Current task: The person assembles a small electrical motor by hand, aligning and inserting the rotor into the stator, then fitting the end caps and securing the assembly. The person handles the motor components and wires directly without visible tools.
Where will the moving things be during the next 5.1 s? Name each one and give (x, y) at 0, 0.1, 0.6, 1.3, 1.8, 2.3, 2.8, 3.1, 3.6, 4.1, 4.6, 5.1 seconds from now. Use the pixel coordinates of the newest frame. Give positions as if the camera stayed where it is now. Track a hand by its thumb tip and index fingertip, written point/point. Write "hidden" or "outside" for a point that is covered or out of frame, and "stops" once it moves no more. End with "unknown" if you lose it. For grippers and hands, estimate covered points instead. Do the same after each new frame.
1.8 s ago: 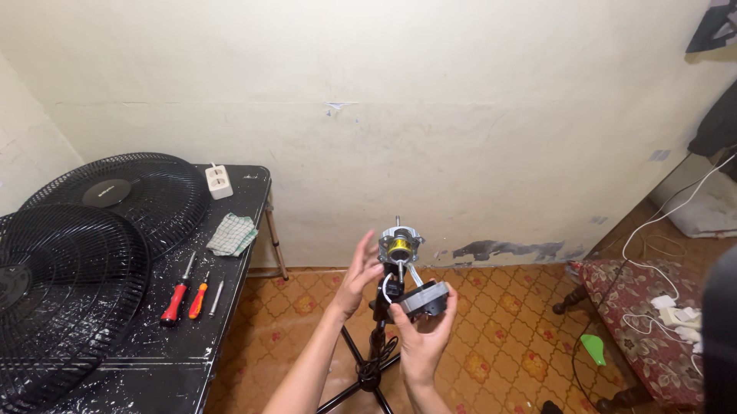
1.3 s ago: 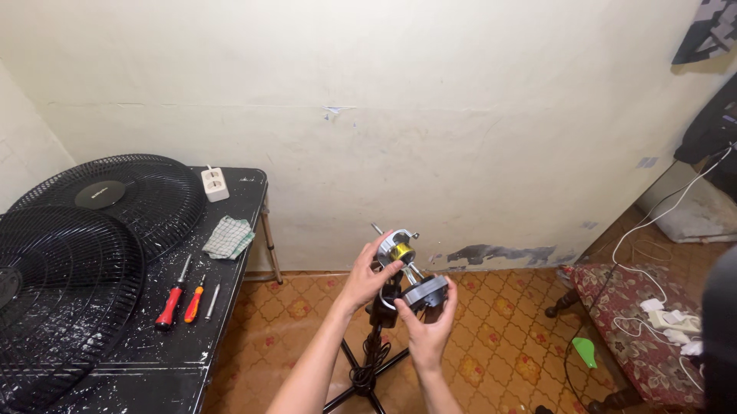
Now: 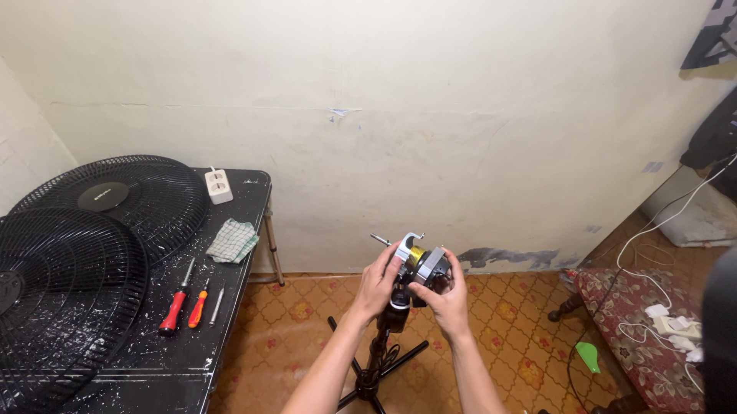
copper-wound motor stator with wires: (432, 269) (431, 268) (422, 264) (404, 260) (396, 259) (395, 256) (397, 260) (393, 257) stops
silver motor end cap with rotor and shaft: (408, 252) (404, 252) (407, 250) (398, 243) stops
left hand: (398, 258)/(400, 242) (403, 258)/(399, 243) (395, 254)/(405, 244) (419, 278)/(393, 243) (414, 275)/(394, 242) (405, 278)/(389, 242) (400, 273)/(389, 248) (397, 277)/(394, 250) (393, 280)/(394, 250) stops
right hand: (413, 285)/(440, 248) (414, 285)/(439, 247) (399, 279)/(439, 246) (394, 284)/(431, 250) (385, 286)/(424, 246) (384, 283)/(424, 246) (389, 294)/(427, 255) (411, 328)/(408, 318) (395, 329)/(392, 320) (389, 320)/(409, 310) (391, 316)/(398, 312) (439, 279)/(446, 254)

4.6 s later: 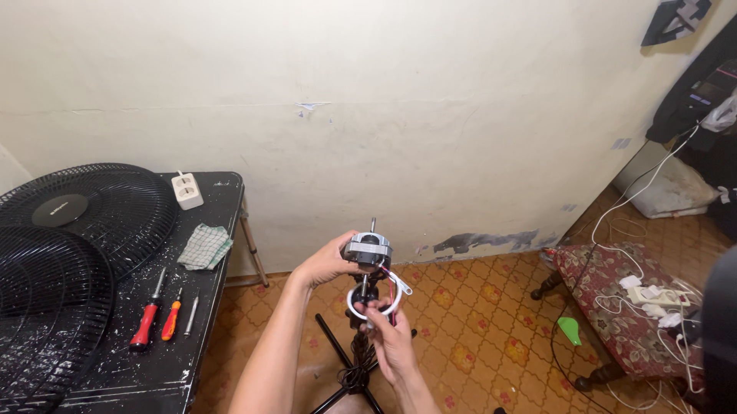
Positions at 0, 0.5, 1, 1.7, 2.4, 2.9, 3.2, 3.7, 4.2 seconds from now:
copper-wound motor stator with wires: (368, 251) (367, 248) (369, 247) (374, 249) (369, 271) (365, 320) (360, 328) (362, 321) (331, 310)
silver motor end cap with rotor and shaft: (371, 239) (371, 237) (367, 235) (369, 235) (364, 254) stops
left hand: (370, 272)/(371, 243) (369, 271)/(371, 242) (374, 265)/(368, 238) (375, 269)/(342, 250) (361, 271)/(347, 270) (365, 321)/(343, 301) (369, 344)/(339, 307) (356, 337)/(328, 301) (346, 312)/(315, 280)
right hand: (372, 310)/(379, 304) (418, 268)/(424, 243) (407, 274)/(408, 265) (400, 260)/(395, 238) (403, 274)/(392, 263) (385, 331)/(371, 292) (377, 355)/(362, 290) (339, 350)/(381, 317) (330, 368)/(338, 355)

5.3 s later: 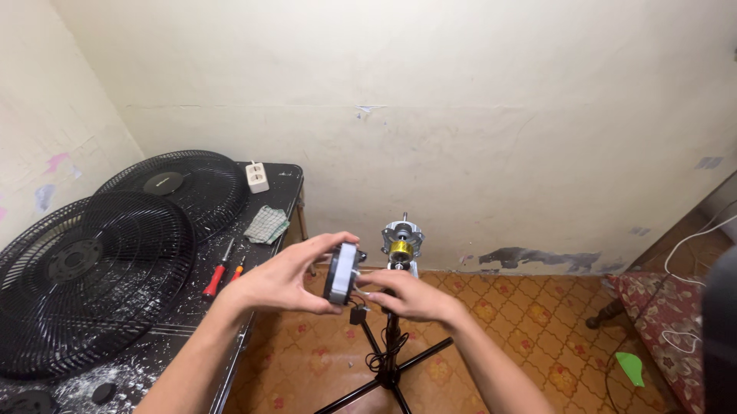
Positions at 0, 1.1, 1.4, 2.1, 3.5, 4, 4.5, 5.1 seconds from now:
copper-wound motor stator with wires: (342, 273) (312, 243) (334, 255) (381, 271) (417, 259) (406, 285) (404, 272) (401, 253)
left hand: (336, 312)/(359, 236) (327, 226)/(294, 230) (342, 272)/(326, 209) (368, 291)/(356, 238) (396, 253)/(397, 246) (387, 278)/(381, 278) (385, 266)/(377, 267) (385, 284)/(385, 237)
right hand: (367, 299)/(354, 279) (350, 266)/(344, 257) (364, 258)/(355, 214) (419, 286)/(375, 259) (425, 281)/(430, 240) (410, 325)/(424, 274) (416, 299)/(418, 261) (415, 272)/(414, 244)

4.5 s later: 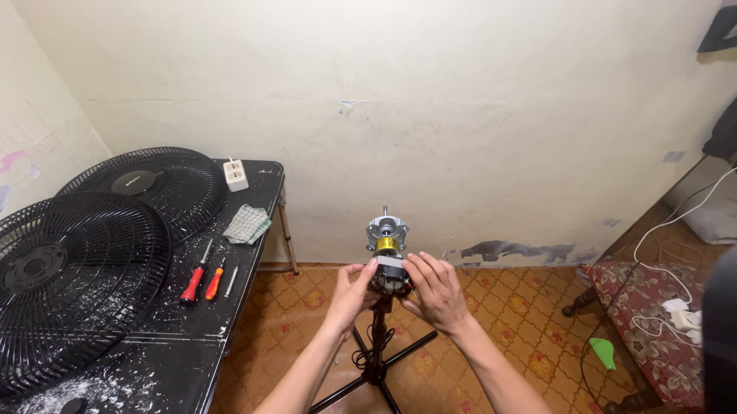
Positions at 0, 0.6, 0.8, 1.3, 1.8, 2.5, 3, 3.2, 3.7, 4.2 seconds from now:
copper-wound motor stator with wires: (391, 271) (388, 253) (385, 252) (388, 243) (397, 243) (396, 236) (396, 234) (398, 234) (402, 234) (409, 232)
silver motor end cap with rotor and shaft: (386, 235) (386, 235) (386, 235) (392, 221) stops
left hand: (372, 266)/(364, 267) (372, 285)/(372, 237) (373, 277)/(375, 230) (380, 270)/(381, 228) (392, 262)/(385, 234) (394, 253)/(388, 210) (401, 257)/(386, 212) (403, 258)/(387, 210) (404, 253)/(392, 213) (408, 250)/(394, 212)
right hand: (403, 298)/(405, 261) (403, 271)/(401, 243) (398, 272)/(396, 243) (394, 270)/(404, 236) (408, 259)/(413, 230) (406, 257)/(410, 224) (412, 255)/(411, 219) (414, 248)/(414, 216) (425, 245)/(414, 216) (407, 269)/(444, 227)

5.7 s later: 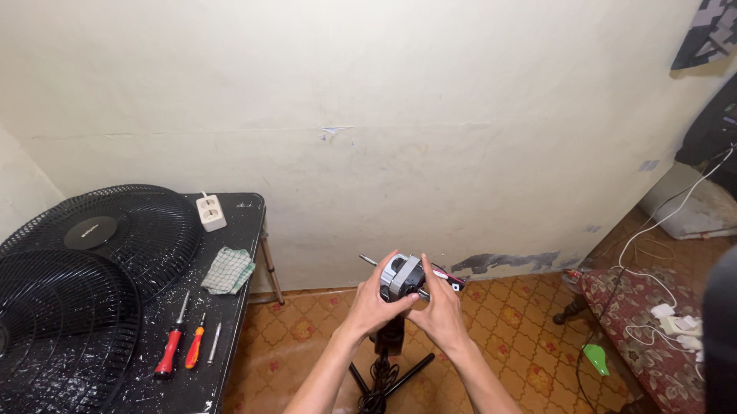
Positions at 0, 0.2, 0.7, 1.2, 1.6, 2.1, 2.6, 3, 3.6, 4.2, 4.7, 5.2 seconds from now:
copper-wound motor stator with wires: (404, 277) (404, 278) (401, 280) (411, 286) (410, 282) (409, 282) (414, 287) (419, 288) (441, 293) (427, 292) (416, 284) (413, 290)
silver motor end cap with rotor and shaft: (391, 269) (392, 270) (387, 274) (392, 289) stops
left hand: (417, 299)/(395, 250) (417, 302)/(396, 252) (408, 312)/(388, 258) (401, 308)/(385, 264) (387, 288)/(385, 261) (384, 282)/(387, 261) (382, 286)/(386, 263) (367, 279)/(368, 259) (378, 293)/(382, 278) (381, 289)/(381, 285) (382, 288)/(381, 285) (382, 309)/(388, 260)
right hand: (400, 307)/(425, 252) (399, 307)/(426, 255) (397, 310)/(421, 256) (413, 320)/(409, 258) (404, 317)/(407, 257) (401, 315)/(410, 259) (405, 319)/(414, 265) (407, 310)/(419, 265) (449, 313)/(439, 265) (418, 324)/(427, 267) (404, 317)/(416, 262) (410, 323)/(416, 266)

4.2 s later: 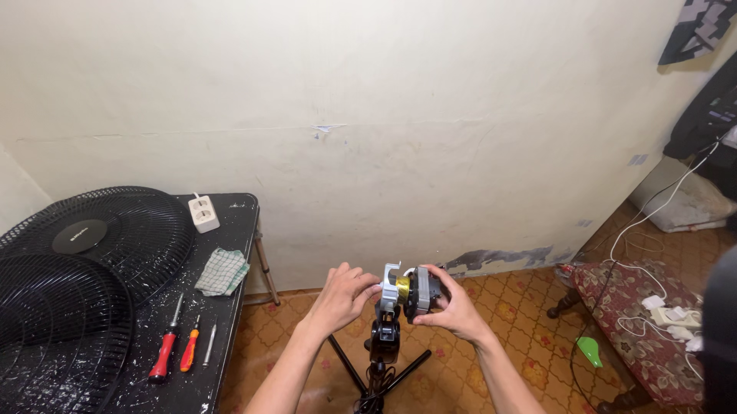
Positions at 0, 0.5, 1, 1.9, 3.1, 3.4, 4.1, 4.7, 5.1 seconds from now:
copper-wound motor stator with wires: (424, 291) (412, 283) (409, 289) (406, 285) (382, 281) (392, 283) (411, 279) (417, 288) (419, 287)
silver motor end cap with rotor and shaft: (391, 286) (391, 284) (388, 286) (390, 281) (378, 267) (379, 273) (389, 281) (391, 287) (394, 286)
left hand: (377, 289)/(378, 285) (379, 288)/(377, 285) (379, 309)/(384, 259) (386, 317)/(377, 266) (380, 318)/(363, 258) (396, 313)/(369, 269) (378, 302)/(369, 279) (392, 316)/(382, 265) (394, 317)/(382, 266)
right hand: (416, 323)/(424, 266) (401, 316)/(412, 261) (407, 322)/(413, 266) (399, 317)/(414, 262) (392, 334)/(410, 313) (381, 319)/(421, 285) (413, 302)/(408, 263) (416, 313)/(415, 272) (417, 311)/(415, 272)

